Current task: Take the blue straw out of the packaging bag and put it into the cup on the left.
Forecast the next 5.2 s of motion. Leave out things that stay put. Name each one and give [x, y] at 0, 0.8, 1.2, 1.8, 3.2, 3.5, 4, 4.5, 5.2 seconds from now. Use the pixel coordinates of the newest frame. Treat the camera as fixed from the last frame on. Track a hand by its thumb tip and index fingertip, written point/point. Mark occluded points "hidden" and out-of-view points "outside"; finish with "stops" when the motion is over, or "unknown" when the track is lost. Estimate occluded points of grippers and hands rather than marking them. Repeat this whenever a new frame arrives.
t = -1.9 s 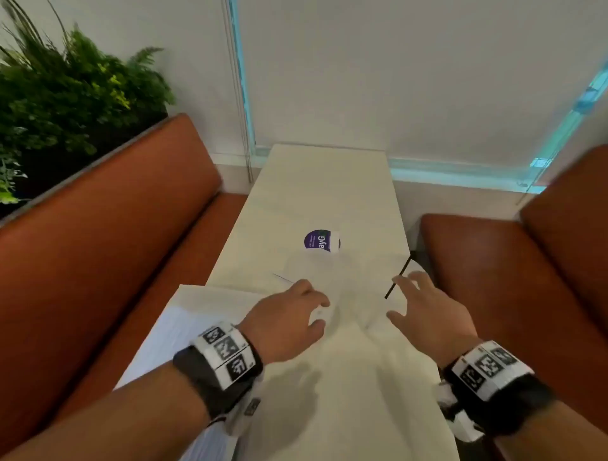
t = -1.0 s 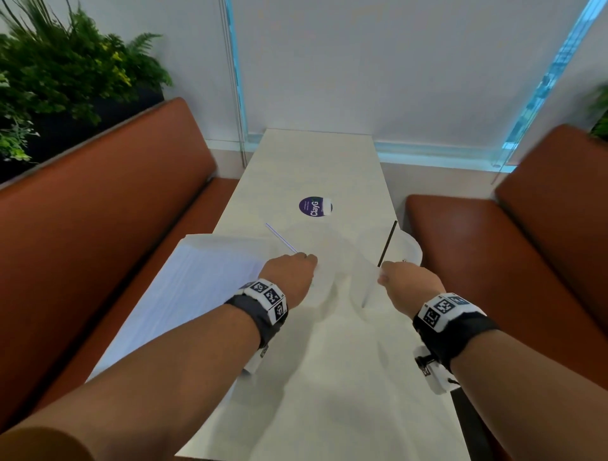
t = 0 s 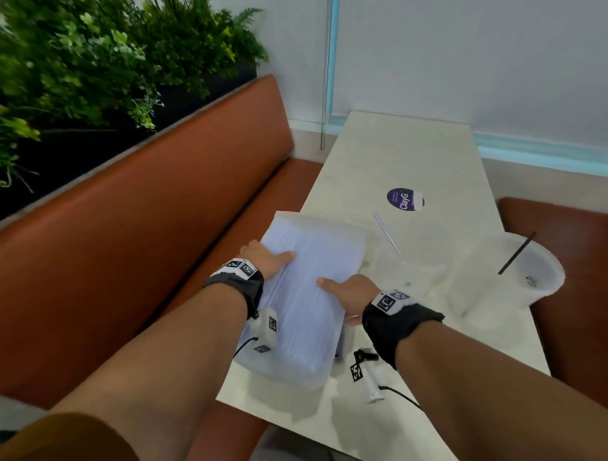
packaging bag of blue straws: [302, 295] [429, 302] [435, 314] [449, 331] [431, 308] [434, 308] [436, 311] [433, 318] [426, 320]
left hand: [295, 254]/[258, 249] [427, 295]/[382, 259] [436, 260]/[380, 222] outside [398, 208]/[399, 215] [418, 210]/[420, 216] [492, 261]/[495, 236] [469, 269]/[462, 272] [451, 280]/[431, 245]
right hand: [317, 279]/[331, 288] [535, 316]/[554, 277] [593, 282]/[554, 273] outside/[586, 271] outside [520, 228]/[515, 229] [529, 210]/[521, 226] [521, 228]/[511, 238] [468, 252]/[477, 263]

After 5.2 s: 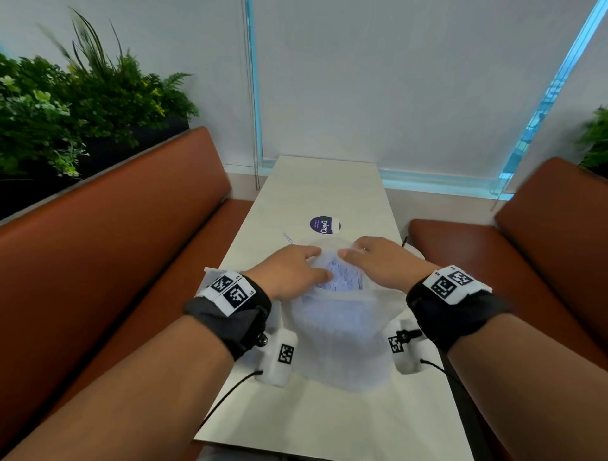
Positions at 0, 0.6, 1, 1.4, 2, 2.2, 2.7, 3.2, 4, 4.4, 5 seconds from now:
packaging bag of blue straws: [342, 321] [338, 332] [343, 330] [341, 324] [339, 329] [340, 331] [343, 336] [342, 348] [357, 358] [362, 363] [360, 356]
left hand: [330, 272]/[320, 250] [314, 273]/[321, 279] [336, 293]/[326, 268] [333, 271]/[311, 262] [308, 290]/[308, 285] [307, 301]/[315, 287] [322, 347]/[312, 339] [318, 355]/[327, 347] [336, 336]/[338, 323] [344, 340]/[337, 326] [330, 313]/[336, 305]
right hand: [342, 251]/[352, 259] [370, 293]/[360, 284] [360, 236]/[357, 258] [355, 298]/[360, 270] [370, 295]/[371, 289] [351, 312]/[369, 292] [362, 344]/[372, 336] [352, 347]/[368, 346] [350, 325]/[357, 319] [363, 322]/[362, 320] [352, 307]/[360, 322]

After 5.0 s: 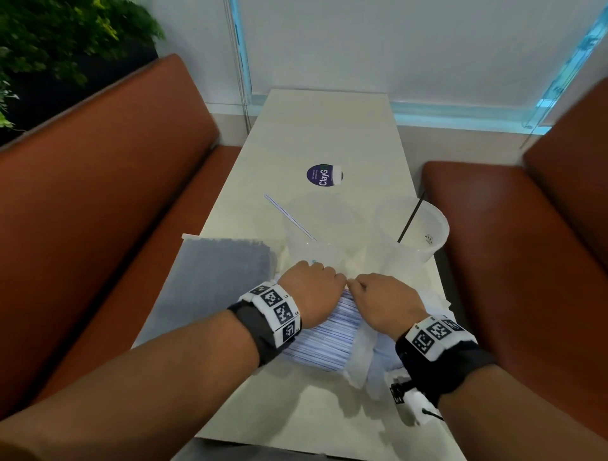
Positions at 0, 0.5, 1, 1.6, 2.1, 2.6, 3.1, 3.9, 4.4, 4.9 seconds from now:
clear plastic cup with blue straw: [321, 231] [321, 231] [321, 231] [321, 231] [321, 231] [321, 231] [313, 223] [315, 218] [307, 239] [307, 239]
packaging bag of blue straws: [361, 340] [357, 334] [350, 325] [344, 327] [344, 327] [344, 327] [344, 327] [344, 327] [344, 327] [352, 340]
bunch of blue straws: [344, 299] [318, 284] [269, 258] [290, 246] [302, 153] [295, 143] [239, 178] [298, 200] stops
left hand: [326, 292]/[334, 280] [315, 277]/[324, 270] [251, 258]/[262, 247] [313, 248]/[316, 239] [327, 146]/[317, 140] [321, 145]/[310, 134] [237, 153]/[235, 156] [314, 190]/[283, 156] [297, 182]/[272, 174] [340, 316]/[330, 294]
right hand: [353, 282]/[362, 299] [355, 271]/[361, 295] [368, 251]/[354, 266] [372, 208]/[346, 220] [367, 203]/[328, 213] [310, 227]/[325, 233] [316, 247]/[320, 246] [318, 248]/[322, 248] [328, 237]/[329, 226] [354, 292]/[364, 295]

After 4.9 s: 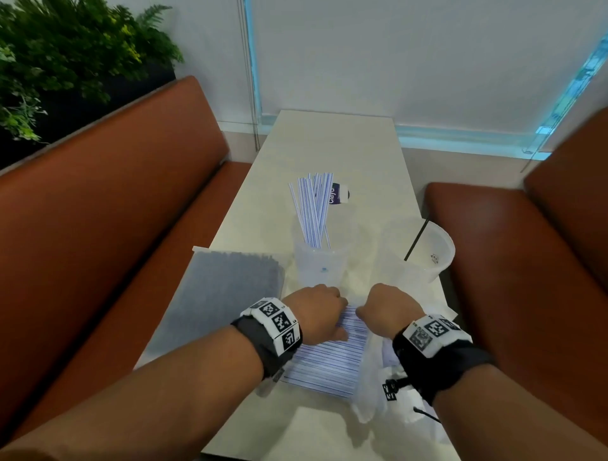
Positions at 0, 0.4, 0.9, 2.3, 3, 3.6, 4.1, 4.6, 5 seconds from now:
packaging bag of blue straws: [361, 356] [364, 359] [361, 356] [347, 338] [347, 338] [347, 338] [347, 338] [347, 338] [356, 344]
bunch of blue straws: hidden hidden [320, 316] [301, 261] [318, 182] [287, 151] [312, 194] hidden hidden
left hand: [347, 333]/[338, 310] [350, 328]/[344, 314] [343, 316]/[343, 300] [321, 265]/[322, 256] [338, 176]/[329, 177] [298, 129]/[299, 129] [329, 183]/[318, 188] [330, 229]/[331, 231] [339, 320]/[334, 301]
right hand: [361, 309]/[371, 312] [370, 303]/[374, 311] [363, 294]/[359, 293] [370, 229]/[346, 244] [362, 220]/[327, 234] [315, 258]/[330, 232] [335, 264]/[324, 257] [340, 267]/[358, 269] [365, 295]/[370, 302]

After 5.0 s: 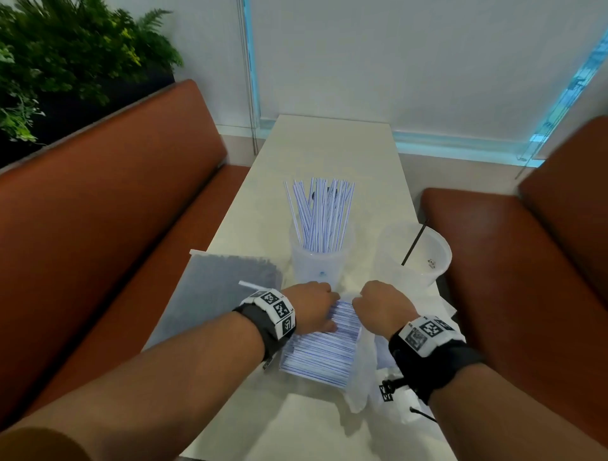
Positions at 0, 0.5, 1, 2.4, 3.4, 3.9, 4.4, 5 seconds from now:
clear plastic cup with blue straw: [321, 255] [321, 255] [321, 255] [321, 255] [321, 255] [314, 256] [317, 252] [305, 267]
bunch of blue straws: hidden [309, 291] [279, 296] [299, 205] [296, 185] [272, 156] [309, 214] hidden
left hand: [337, 324]/[332, 305] [326, 301]/[326, 292] [266, 295]/[273, 285] [313, 214]/[299, 217] [315, 184]/[309, 180] [274, 135]/[271, 134] [327, 214]/[287, 188] [299, 306]/[294, 306]
right hand: [362, 299]/[367, 307] [358, 290]/[350, 283] [361, 291]/[351, 287] [392, 225]/[365, 228] [310, 257]/[319, 263] [321, 261]/[325, 254] [331, 265]/[326, 260] [344, 303]/[365, 310]

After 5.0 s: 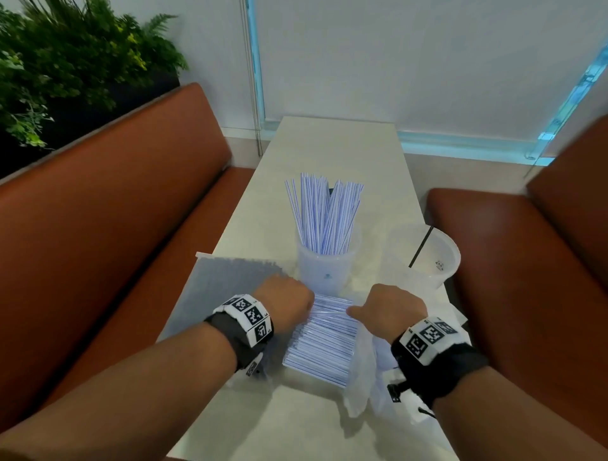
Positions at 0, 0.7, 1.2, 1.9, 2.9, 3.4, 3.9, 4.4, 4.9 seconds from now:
bunch of blue straws: hidden [321, 313] [311, 294] [271, 274] [314, 207] [299, 193] [291, 174] [300, 198] hidden
left hand: [305, 309]/[300, 309] [349, 333]/[348, 307] [314, 299]/[321, 291] [254, 282]/[259, 268] [330, 182]/[320, 177] [316, 186]/[310, 189] [308, 166]/[302, 167] [312, 197]/[299, 204] [308, 212]/[282, 193]
right hand: [351, 306]/[373, 313] [355, 298]/[369, 309] [359, 289]/[362, 279] [357, 243]/[347, 247] [373, 239]/[330, 251] [314, 262]/[324, 237] [312, 268]/[333, 253] [325, 261]/[333, 264] [330, 255]/[332, 250]

